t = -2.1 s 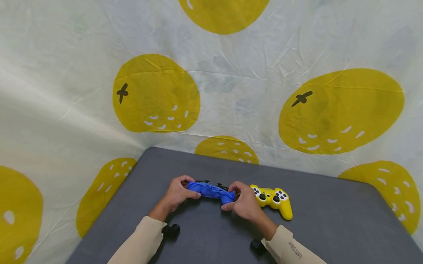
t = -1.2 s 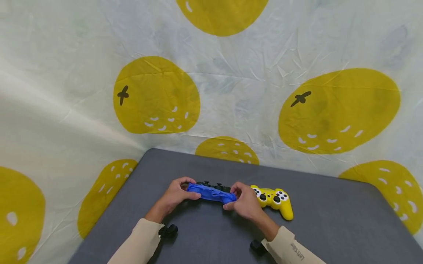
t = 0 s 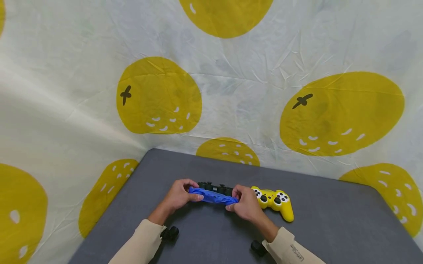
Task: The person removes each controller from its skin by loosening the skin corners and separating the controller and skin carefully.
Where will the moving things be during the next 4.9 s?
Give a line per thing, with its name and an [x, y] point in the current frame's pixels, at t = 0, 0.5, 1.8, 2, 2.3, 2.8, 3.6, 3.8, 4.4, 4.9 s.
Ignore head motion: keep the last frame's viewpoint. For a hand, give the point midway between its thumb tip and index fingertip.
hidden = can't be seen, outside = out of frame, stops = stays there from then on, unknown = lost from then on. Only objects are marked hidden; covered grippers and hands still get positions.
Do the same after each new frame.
blue silicone controller skin: [213, 197] [213, 198] [209, 203] [210, 202] [210, 202] [212, 199] [217, 206] [220, 208] stops
left hand: [204, 193] [204, 194] [204, 200] [204, 198] [204, 198] [204, 193] [208, 203] [213, 202] [214, 199] [215, 197]

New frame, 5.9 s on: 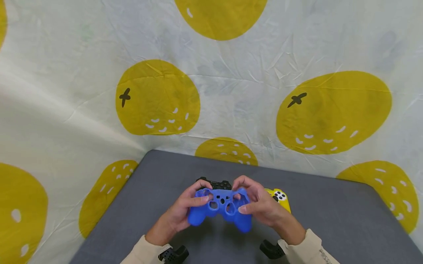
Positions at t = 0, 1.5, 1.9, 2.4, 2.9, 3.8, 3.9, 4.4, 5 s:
blue silicone controller skin: [221, 205] [216, 197] [212, 200] [210, 205] [208, 206] [207, 214] stops
left hand: [215, 195] [202, 186] [198, 189] [196, 193] [196, 195] [196, 202] [197, 203] [197, 204] [198, 207]
right hand: [240, 198] [235, 196] [232, 199] [230, 204] [229, 207] [229, 215] stops

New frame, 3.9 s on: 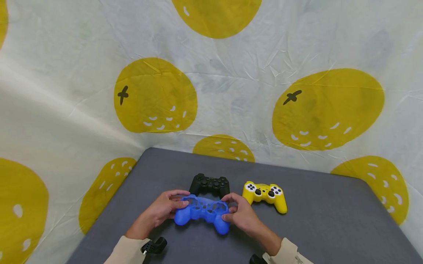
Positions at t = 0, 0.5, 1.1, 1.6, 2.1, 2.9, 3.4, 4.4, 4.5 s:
blue silicone controller skin: [203, 210] [204, 212] [208, 213] [211, 210] [222, 216] stops
left hand: [194, 200] [194, 201] [195, 203] [193, 200] [215, 189] [249, 184] [259, 184] [255, 183] [255, 186]
right hand: [226, 211] [226, 213] [225, 213] [230, 207] [239, 201] [257, 192] [268, 190] [285, 189] [284, 190]

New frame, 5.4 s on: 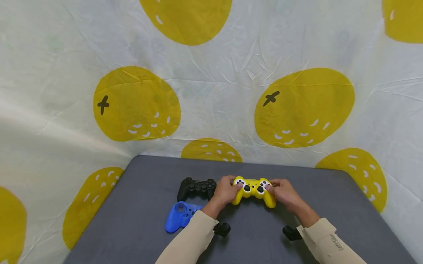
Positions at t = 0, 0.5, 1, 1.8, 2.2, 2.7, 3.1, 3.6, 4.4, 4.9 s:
white controller with yellow skin: [254, 188] [255, 183] [254, 177] [253, 174] [253, 175] [252, 178] stops
left hand: [243, 182] [244, 176] [244, 169] [242, 168] [243, 170] [242, 172] [242, 174] [243, 173] [244, 178] [246, 179]
right hand: [271, 185] [273, 181] [274, 174] [274, 170] [273, 171] [269, 175] [269, 177] [270, 176] [271, 182] [272, 183]

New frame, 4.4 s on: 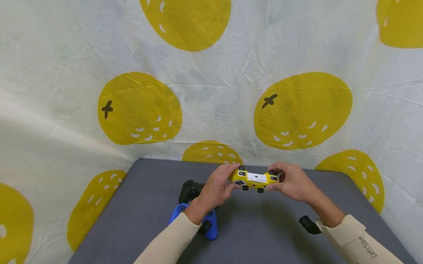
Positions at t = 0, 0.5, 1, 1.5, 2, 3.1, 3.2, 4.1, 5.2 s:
white controller with yellow skin: [254, 179] [254, 178] [254, 177] [255, 179] [255, 179] [255, 190] [255, 191] [253, 203] [253, 212]
left hand: [245, 177] [247, 179] [248, 182] [250, 183] [251, 186] [248, 196] [248, 198] [246, 209] [247, 216]
right hand: [271, 181] [272, 182] [274, 183] [275, 187] [275, 189] [273, 201] [273, 202] [272, 213] [270, 225]

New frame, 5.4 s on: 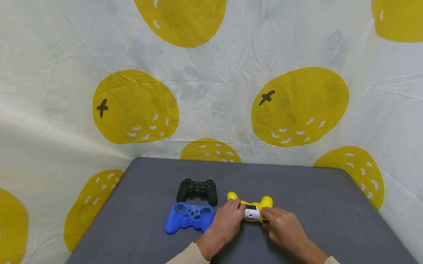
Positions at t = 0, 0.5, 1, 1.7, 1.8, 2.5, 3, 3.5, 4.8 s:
right hand: [268, 222] [266, 221] [265, 218] [266, 216] [267, 216] [272, 212] [267, 219] [270, 212] [267, 216]

